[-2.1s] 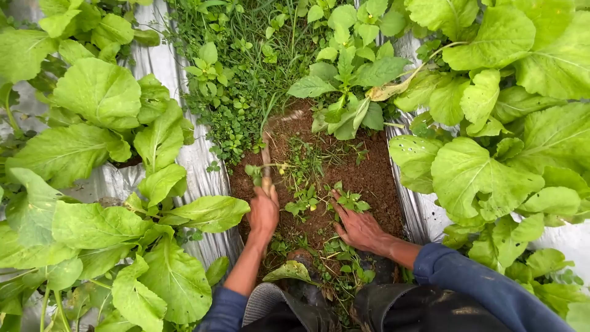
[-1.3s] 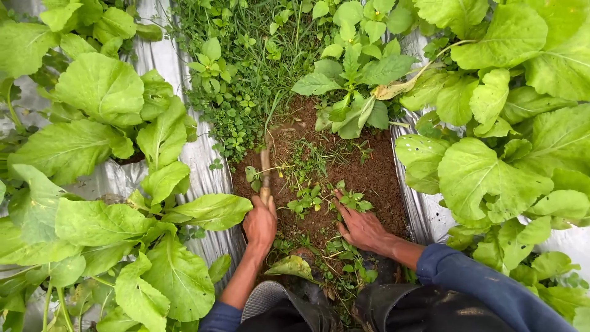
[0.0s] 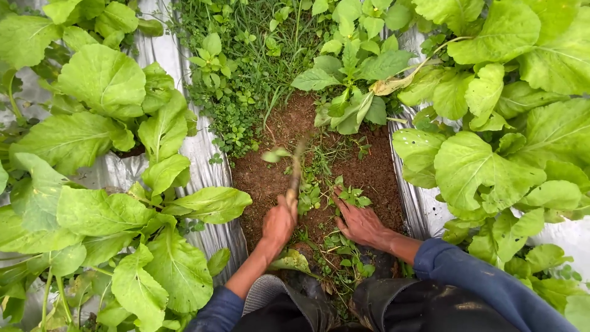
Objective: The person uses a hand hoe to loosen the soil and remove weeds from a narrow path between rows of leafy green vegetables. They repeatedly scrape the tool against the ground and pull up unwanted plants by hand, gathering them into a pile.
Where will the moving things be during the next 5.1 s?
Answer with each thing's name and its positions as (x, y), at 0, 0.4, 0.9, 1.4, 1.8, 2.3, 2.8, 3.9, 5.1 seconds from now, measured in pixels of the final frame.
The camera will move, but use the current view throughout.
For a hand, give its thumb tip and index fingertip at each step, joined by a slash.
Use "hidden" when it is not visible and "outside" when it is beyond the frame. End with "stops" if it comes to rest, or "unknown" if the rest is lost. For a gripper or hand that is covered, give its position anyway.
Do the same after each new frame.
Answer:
curved hand hoe with wooden handle: (294, 183) (285, 193) (257, 186) (268, 185) (264, 184) (280, 190) (276, 172) (259, 188) (262, 192)
bunch of loose small weeds: (323, 187) (323, 187) (323, 187) (323, 187) (323, 187) (323, 187) (323, 187) (323, 187) (313, 214)
left hand: (296, 204)/(292, 211) (287, 213)/(283, 219) (270, 203)/(265, 214) (277, 204)/(270, 209) (273, 201)/(272, 207) (283, 209)/(278, 213) (283, 190)/(280, 195) (269, 208)/(259, 209) (273, 211)/(257, 210)
right hand: (338, 218)/(333, 199) (336, 221)/(331, 200) (336, 224)/(333, 205) (338, 221)/(334, 203) (338, 220)/(334, 204) (336, 222)/(333, 205) (338, 220)/(336, 204) (338, 172)/(324, 138) (344, 239)/(331, 224)

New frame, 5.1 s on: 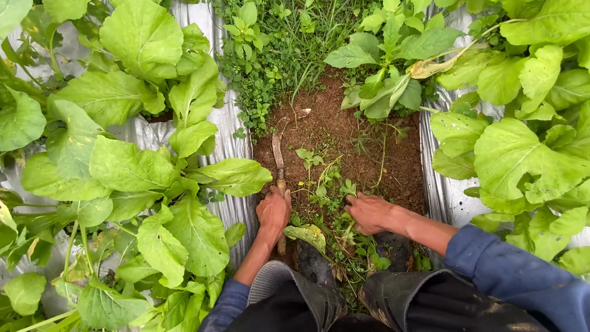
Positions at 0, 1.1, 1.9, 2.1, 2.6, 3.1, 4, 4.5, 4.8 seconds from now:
curved hand hoe with wooden handle: (280, 173) (291, 189) (279, 177) (281, 153) (286, 50) (319, 91) (317, 166) (346, 123) (318, 157)
large broadleaf weed: (385, 65) (385, 65) (385, 65) (385, 65) (392, 55) (412, 92) (405, 118) (403, 119) (389, 138)
bunch of loose small weeds: (332, 198) (340, 205) (340, 216) (341, 227) (350, 225) stops
left hand: (290, 193)/(274, 191) (297, 212)/(287, 216) (288, 206)/(281, 209) (288, 179)/(287, 184) (304, 86)/(295, 89) (323, 124)/(317, 125) (306, 198)/(305, 198) (328, 152)/(327, 150) (304, 186)/(301, 185)
right hand: (361, 226)/(348, 211) (371, 193)/(371, 194) (337, 201)/(335, 183) (344, 219)/(354, 217) (345, 93)/(340, 72) (395, 80)/(409, 84) (390, 115)/(401, 119) (387, 118)/(395, 120) (382, 143)/(390, 155)

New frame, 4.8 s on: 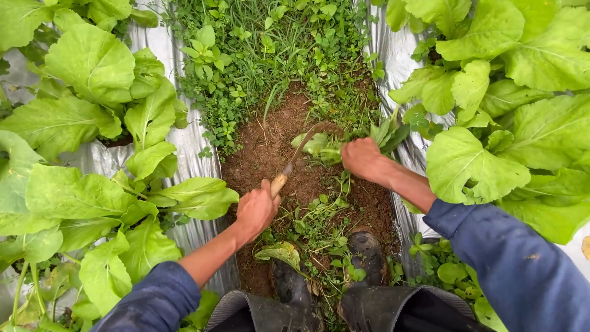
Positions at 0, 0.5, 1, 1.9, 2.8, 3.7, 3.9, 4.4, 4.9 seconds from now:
curved hand hoe with wooden handle: (287, 170) (260, 147) (269, 158) (265, 151) (265, 149) (262, 132) (273, 118) (257, 148) (257, 154)
large broadleaf weed: (355, 148) (307, 206) (292, 215) hidden hidden hidden hidden hidden hidden
wilted yellow leaf with long stalk: (385, 81) (385, 81) (342, 173) (302, 220) hidden hidden hidden hidden hidden
left hand: (274, 199)/(271, 198) (266, 177)/(264, 178) (273, 190)/(268, 194) (270, 179)/(267, 180) (271, 178)/(264, 182) (269, 160)/(267, 164) (278, 147)/(274, 150) (268, 174)/(267, 180) (268, 180)/(266, 187)
right hand: (347, 153)/(355, 164) (321, 203)/(320, 216) (363, 176)/(356, 162) (328, 232)/(318, 215) (299, 149)/(304, 148) (329, 85)/(342, 88) (332, 111)/(343, 116) (302, 151)/(313, 151) (314, 91)/(314, 75)

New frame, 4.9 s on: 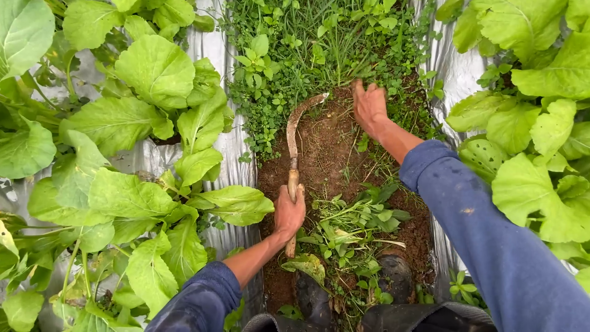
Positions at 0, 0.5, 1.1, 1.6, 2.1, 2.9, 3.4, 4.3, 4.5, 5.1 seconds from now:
curved hand hoe with wooden handle: (294, 163) (312, 149) (320, 152) (335, 172) (347, 171) (328, 166) (328, 157) (362, 174) (344, 157) (365, 167)
left hand: (302, 191)/(299, 198) (320, 174)/(317, 176) (325, 174)/(321, 177) (340, 195)/(338, 194) (347, 194)/(344, 194) (325, 186)/(325, 186) (331, 177)/(330, 176) (358, 198)/(359, 198) (348, 180)/(345, 179) (364, 191)/(365, 190)
right hand: (359, 106)/(361, 89) (372, 104)/(375, 99) (371, 135)/(394, 121) (377, 177)/(388, 184) (384, 205)/(386, 209) (372, 260)/(371, 245) (369, 258)/(375, 253) (368, 252)/(371, 245) (368, 254)/(373, 245) (369, 249)/(374, 246)

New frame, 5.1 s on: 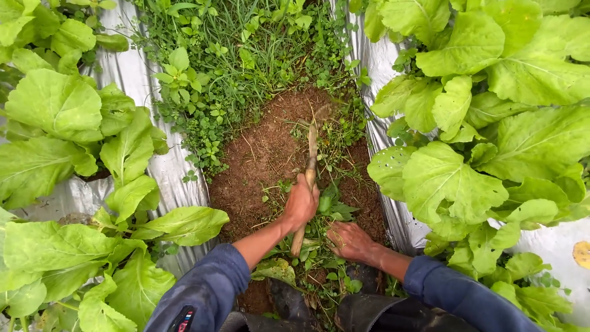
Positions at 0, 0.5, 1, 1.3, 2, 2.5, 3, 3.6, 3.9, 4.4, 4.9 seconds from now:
curved hand hoe with wooden handle: (312, 163) (305, 165) (289, 161) (292, 184) (286, 174) (281, 166) (283, 165) (293, 183) (302, 176) (300, 179) (300, 172)
left hand: (314, 188)/(316, 186) (304, 191)/(304, 191) (286, 185)/(288, 185) (289, 210)/(291, 208) (292, 198)/(292, 195) (279, 187)/(277, 183) (287, 189)/(287, 187) (290, 205)/(291, 203) (300, 203)/(301, 198) (300, 205)/(300, 202) (296, 195)/(297, 192)

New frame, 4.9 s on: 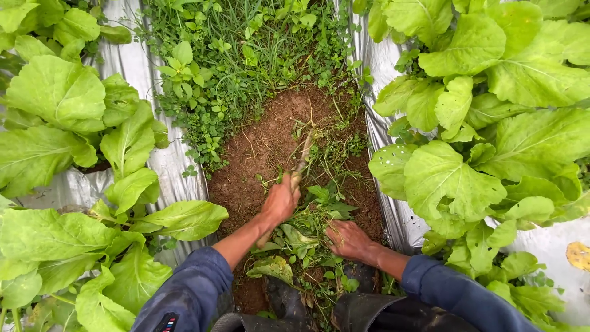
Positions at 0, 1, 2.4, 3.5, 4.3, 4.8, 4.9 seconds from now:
curved hand hoe with wooden handle: (300, 169) (278, 185) (252, 167) (251, 173) stops
left hand: (295, 192)/(296, 189) (274, 212)/(276, 211) (266, 196)/(256, 192) (264, 196)/(244, 191) (262, 195)/(242, 191) (265, 192)/(244, 187) (264, 191)/(245, 186)
right hand: (331, 245)/(332, 234) (349, 190)/(332, 173) (332, 134)/(341, 130) (336, 104)/(328, 86) (343, 81)/(350, 69) (319, 157)/(328, 158) (298, 176)/(321, 168)

